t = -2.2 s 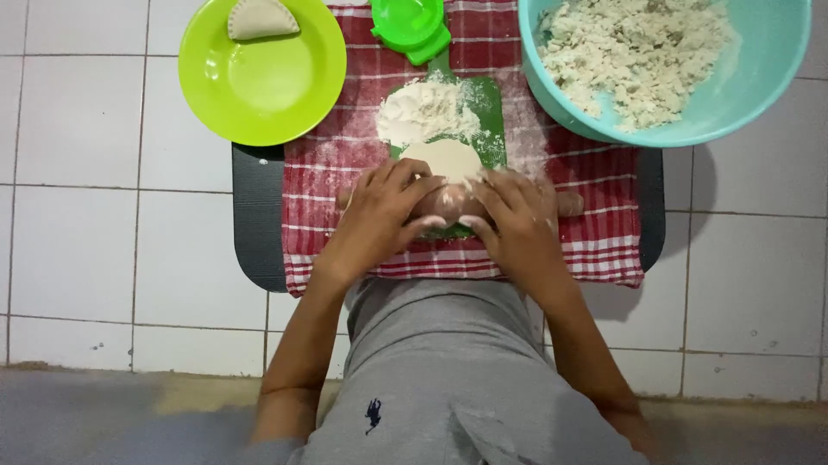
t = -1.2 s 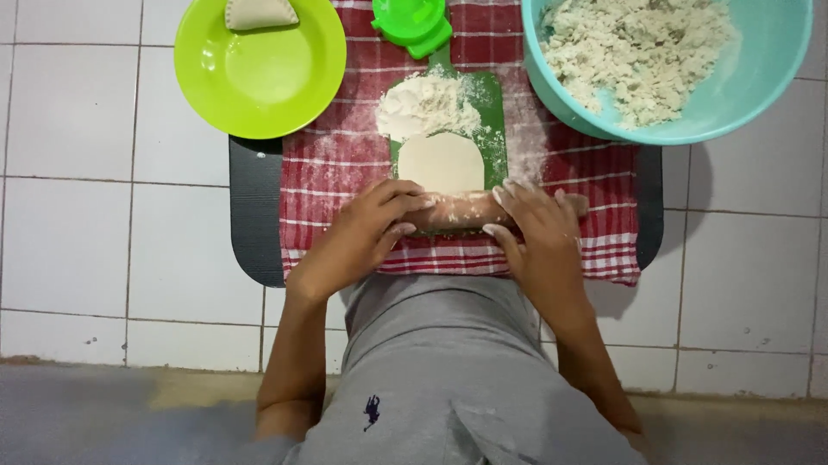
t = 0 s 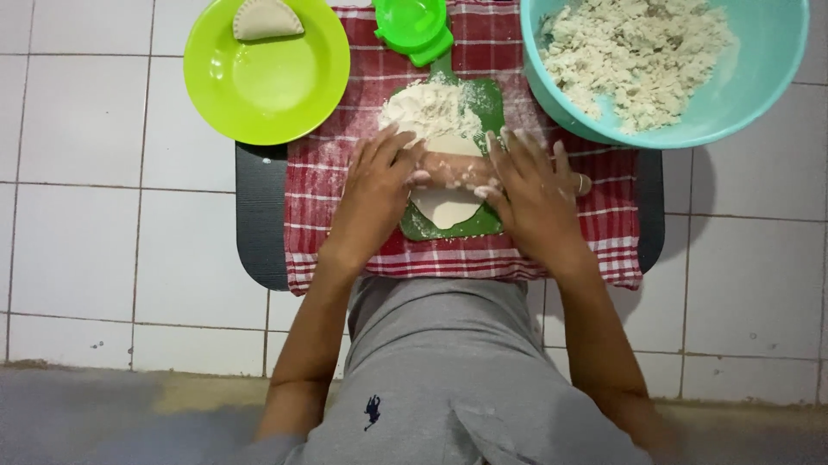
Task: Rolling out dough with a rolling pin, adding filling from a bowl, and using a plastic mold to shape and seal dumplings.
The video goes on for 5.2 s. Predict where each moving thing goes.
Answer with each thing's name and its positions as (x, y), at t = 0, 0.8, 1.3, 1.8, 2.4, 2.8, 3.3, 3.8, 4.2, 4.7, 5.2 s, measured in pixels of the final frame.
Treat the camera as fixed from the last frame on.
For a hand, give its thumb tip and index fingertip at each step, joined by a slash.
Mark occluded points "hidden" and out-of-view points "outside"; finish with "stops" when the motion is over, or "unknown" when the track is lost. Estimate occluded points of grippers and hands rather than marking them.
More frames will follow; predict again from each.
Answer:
wooden rolling pin: (463, 172) (471, 169) (471, 156) (474, 141) (437, 185) (420, 206) (467, 192) (499, 176) (464, 189) (419, 208) (422, 210)
left hand: (415, 175)/(425, 146) (421, 184)/(434, 164) (422, 151)/(435, 136) (407, 160)/(434, 112) (404, 174)/(399, 145) (386, 191)/(374, 171) (462, 169)/(467, 157) (494, 180)/(515, 159) (460, 171)/(462, 159) (399, 165)/(406, 153) (426, 244)/(441, 191)
right hand: (482, 189)/(489, 138) (499, 181)/(506, 145) (479, 173)/(502, 125) (488, 158)/(499, 125) (461, 230)/(451, 216) (443, 272)/(432, 266) (449, 242)/(457, 215) (494, 219)/(520, 194) (448, 250)/(448, 218) (423, 285)/(405, 267) (440, 261)/(457, 199)

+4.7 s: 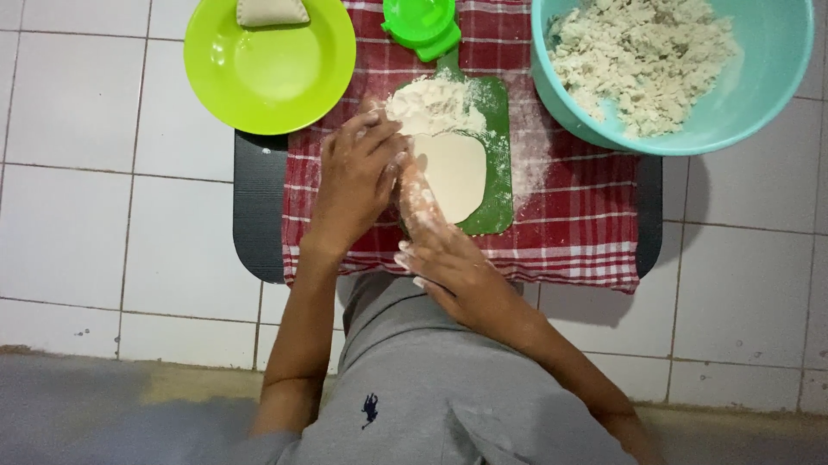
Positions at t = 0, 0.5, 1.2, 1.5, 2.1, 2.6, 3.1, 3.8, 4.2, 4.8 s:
wooden rolling pin: (418, 204) (419, 206) (343, 157) (332, 144) stops
round dough wrapper: (448, 176) (448, 176) (448, 176) (435, 180) (441, 187) (453, 194) (460, 201) (460, 149) (430, 17) outside
green plastic dumpling mold: (422, 18) (422, 18) (422, 18) (422, 18) (422, 18) (422, 18) (422, 18) outside outside outside
left hand: (401, 160)/(408, 148) (425, 241)/(443, 187) (365, 173)/(330, 147) (374, 151)/(366, 117) (417, 180)/(392, 131) (443, 179)/(445, 141) (450, 197)/(447, 167) (439, 168)/(438, 149) (424, 135)/(422, 122) (423, 136)/(442, 119)
right hand: (421, 282)/(404, 263) (439, 258)/(458, 196) (449, 181)/(477, 149) (459, 166)/(475, 137) (456, 172)/(469, 134) (443, 190)/(458, 141) (468, 179)/(460, 169) outside outside outside

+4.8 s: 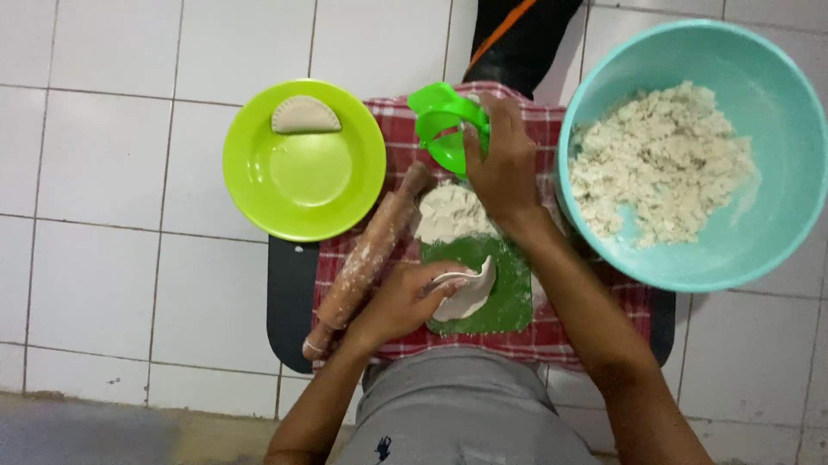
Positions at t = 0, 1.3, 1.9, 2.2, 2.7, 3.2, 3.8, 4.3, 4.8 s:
round dough wrapper: (464, 289) (475, 302) (477, 293) (477, 300) (478, 299) (477, 301) (480, 291) stops
green plastic dumpling mold: (449, 129) hidden (466, 362) (466, 362) (466, 362) (466, 362) (475, 357) stops
left hand: (453, 287)/(471, 273) (476, 292)/(484, 268) (451, 302)/(437, 265) (449, 308)/(441, 287) (448, 295)/(441, 285) (452, 342)/(452, 291) (458, 342)/(458, 286) (464, 335)/(452, 278) (452, 337)/(452, 290)
right hand: (467, 123)/(477, 95) (503, 285)/(514, 274) (504, 294)/(516, 289) (511, 290)/(518, 288) (511, 283)/(510, 277) (501, 323)/(527, 280) (480, 334)/(509, 275) (476, 333)/(501, 272) (477, 332)/(515, 264)

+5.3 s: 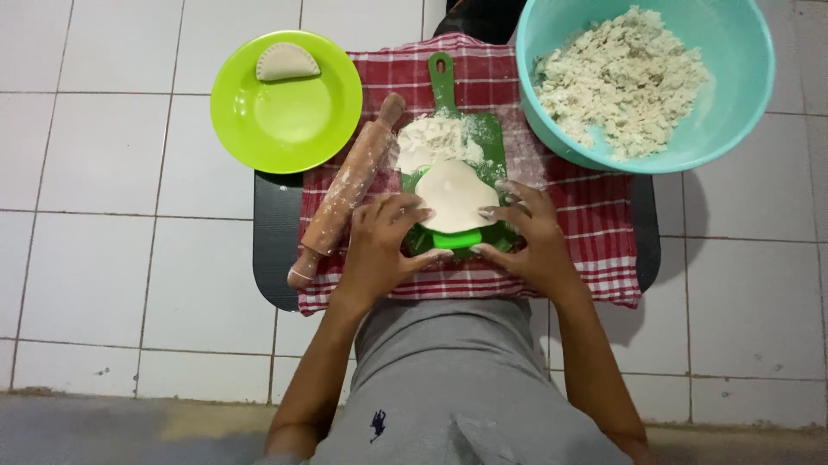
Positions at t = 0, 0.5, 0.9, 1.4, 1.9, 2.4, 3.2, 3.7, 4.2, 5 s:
round dough wrapper: (455, 198) hidden hidden hidden hidden (487, 197) (488, 208) (473, 201) (457, 194) (460, 192)
green plastic dumpling mold: (455, 236) (448, 193) (445, 183) (453, 181) (451, 178) (454, 198) (458, 206) (460, 211) (456, 202) (452, 204)
left hand: (445, 255)/(434, 215) (439, 193)/(427, 177) (432, 180)/(423, 167) (432, 180)/(425, 169) (429, 176)/(424, 164) (436, 199)/(415, 177) (440, 203)/(427, 191) (441, 205)/(433, 193) (431, 225)/(432, 183) (429, 225)/(434, 182)
right hand: (473, 248)/(481, 211) (478, 184)/(484, 177) (473, 170)/(478, 170) (478, 171)/(473, 161) (476, 172)/(475, 149) (459, 215)/(474, 164) (462, 229)/(472, 186) (463, 235)/(467, 187) (461, 217)/(468, 173) (496, 198)/(494, 184)

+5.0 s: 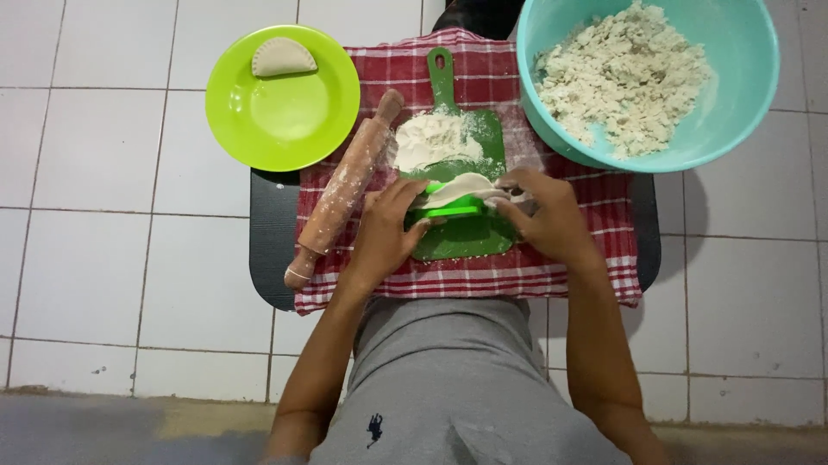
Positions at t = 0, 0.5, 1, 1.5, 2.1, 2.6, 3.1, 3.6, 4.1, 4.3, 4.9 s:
green plastic dumpling mold: (453, 205) (453, 206) (446, 212) (452, 225) stops
scrap of excess dough: (498, 195) (435, 182) (473, 169) (451, 185) (437, 192) (469, 192) (454, 196) (441, 187) (457, 188) (461, 188) (452, 200)
left hand: (429, 225)/(434, 182) (438, 223)/(427, 167) (431, 208)/(417, 163) (448, 207)/(445, 194) (432, 195)/(437, 171) (444, 208)/(469, 184) (459, 216)/(463, 172) (426, 193)/(434, 169) (451, 196)/(460, 172) (451, 194)/(462, 186) (434, 199)/(453, 165)
right hand: (497, 200)/(495, 185) (458, 199)/(454, 178) (484, 181)/(482, 165) (468, 184)/(475, 169) (457, 216)/(465, 166) (481, 199)/(474, 173) (457, 204)/(457, 187) (447, 206)/(457, 187) (464, 198)/(458, 183) (459, 204)/(448, 181) (479, 198)/(452, 182)

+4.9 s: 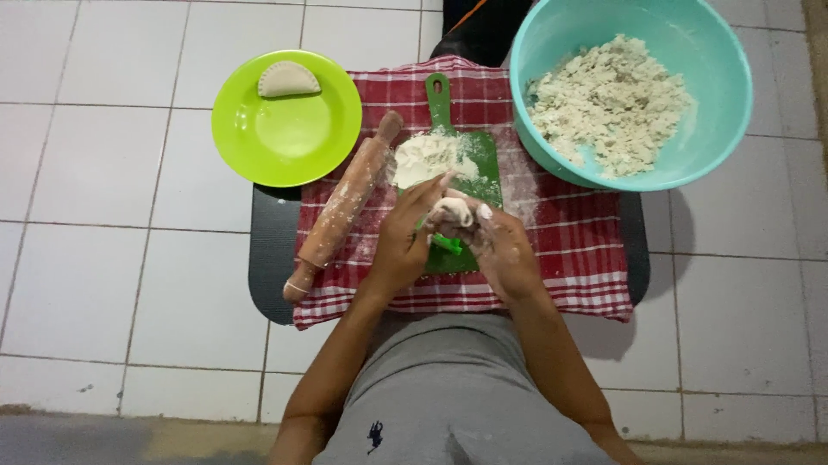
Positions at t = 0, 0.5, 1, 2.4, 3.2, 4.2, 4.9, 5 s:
green plastic dumpling mold: (441, 238) (441, 238) (441, 238) (441, 238) (454, 195) (454, 207) (465, 208) (465, 209)
scrap of excess dough: (452, 212) (455, 217) (468, 202) (602, 93) hidden hidden hidden hidden
left hand: (435, 211)/(453, 179) (453, 232)/(459, 189) (448, 201)/(473, 176) (588, 100)/(592, 88) (440, 230)/(438, 173) (457, 266)/(423, 171) (451, 257)/(450, 219) (449, 255)/(447, 220)
right hand: (477, 211)/(451, 196) (462, 221)/(461, 211) (478, 207)/(478, 191) (616, 94)/(609, 92) (461, 231)/(458, 194) (483, 240)/(485, 218) (480, 258)/(477, 206) (481, 254)/(468, 211)

